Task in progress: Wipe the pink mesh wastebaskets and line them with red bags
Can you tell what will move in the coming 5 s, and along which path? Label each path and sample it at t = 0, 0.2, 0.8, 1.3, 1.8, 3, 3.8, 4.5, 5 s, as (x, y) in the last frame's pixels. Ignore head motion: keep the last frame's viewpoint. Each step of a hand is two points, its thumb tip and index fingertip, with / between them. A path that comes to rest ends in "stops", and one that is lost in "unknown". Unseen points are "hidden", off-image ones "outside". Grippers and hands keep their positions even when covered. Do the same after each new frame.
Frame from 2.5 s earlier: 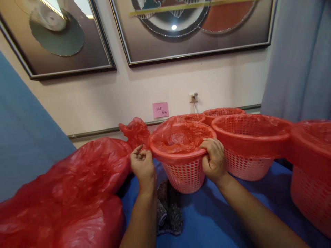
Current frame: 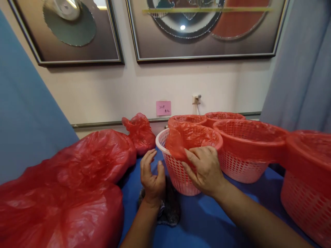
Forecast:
pink mesh wastebasket: (185, 167) (186, 167) (190, 170) (192, 169) (190, 171) (183, 170) (184, 171) (180, 172) (180, 172)
red plastic liner bag: (190, 139) (191, 139) (190, 139) (188, 138) (187, 140) (183, 140) (181, 142) stops
left hand: (159, 162)/(156, 151) (163, 151)/(167, 132) (164, 160)/(167, 150) (164, 152)/(163, 160) (152, 158)/(159, 152) (160, 155)/(164, 154) (154, 151)/(153, 154) (149, 153)/(148, 157) (147, 152)/(149, 151)
right hand: (184, 163)/(182, 152) (183, 168)/(183, 159) (196, 156)/(189, 153) (197, 161)/(196, 163) (201, 159)/(195, 156) (186, 158)/(185, 154) (200, 160)/(194, 147) (183, 163)/(178, 155) (182, 162)/(179, 155)

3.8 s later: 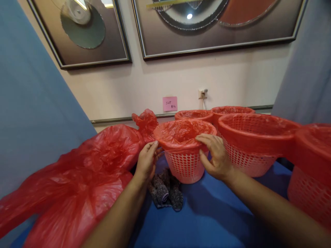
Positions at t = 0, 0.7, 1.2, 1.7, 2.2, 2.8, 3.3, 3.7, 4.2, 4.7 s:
pink mesh wastebasket: (186, 161) (183, 161) (182, 161) (181, 161) (183, 161) (185, 160) (187, 158) (191, 160) (193, 160) (193, 162)
left hand: (159, 142)/(159, 145) (155, 145)/(154, 148) (153, 144)/(155, 143) (152, 141)/(151, 138) unknown
right hand: (202, 151)/(196, 139) (186, 153)/(181, 146) (185, 153)/(182, 147) (185, 153)/(183, 149) (189, 158)/(188, 147) (201, 164)/(199, 154) (209, 148)/(217, 133) (220, 137)/(219, 134) (220, 137)/(220, 134) (227, 140)/(226, 135)

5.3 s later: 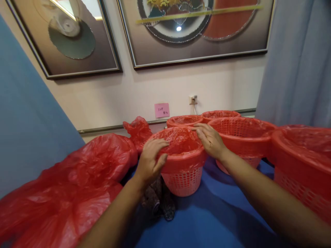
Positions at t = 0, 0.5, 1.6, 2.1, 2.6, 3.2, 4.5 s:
pink mesh wastebasket: (180, 170) (181, 170) (183, 164) (186, 162) (185, 165) stops
red plastic liner bag: (177, 143) (179, 143) (180, 139) (185, 137) (182, 140) stops
left hand: (166, 152)/(169, 146) (175, 160)/(171, 161) (176, 155)/(175, 155) (182, 153)/(181, 152) (177, 160)/(172, 148) (164, 172)/(133, 157) (153, 148)/(136, 131)
right hand: (195, 130)/(189, 131) (185, 131)/(185, 130) (204, 175)/(201, 170) (206, 174)/(203, 168) (206, 173)/(203, 170) (222, 172)/(255, 158) (215, 141)/(228, 118)

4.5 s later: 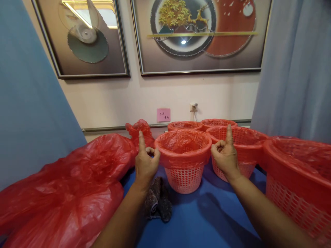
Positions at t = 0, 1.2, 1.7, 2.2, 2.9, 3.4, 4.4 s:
pink mesh wastebasket: (184, 169) (184, 169) (185, 168) (180, 169) (181, 173) (181, 173) (179, 175)
red plastic liner bag: (183, 145) (183, 145) (183, 144) (178, 146) (177, 151) (176, 156) (153, 172)
left hand: (157, 149)/(143, 132) (167, 173)/(157, 158) (177, 158)/(179, 153) (158, 157)/(160, 157) (167, 176)/(158, 159) (157, 183)/(160, 174) (152, 180)/(162, 177)

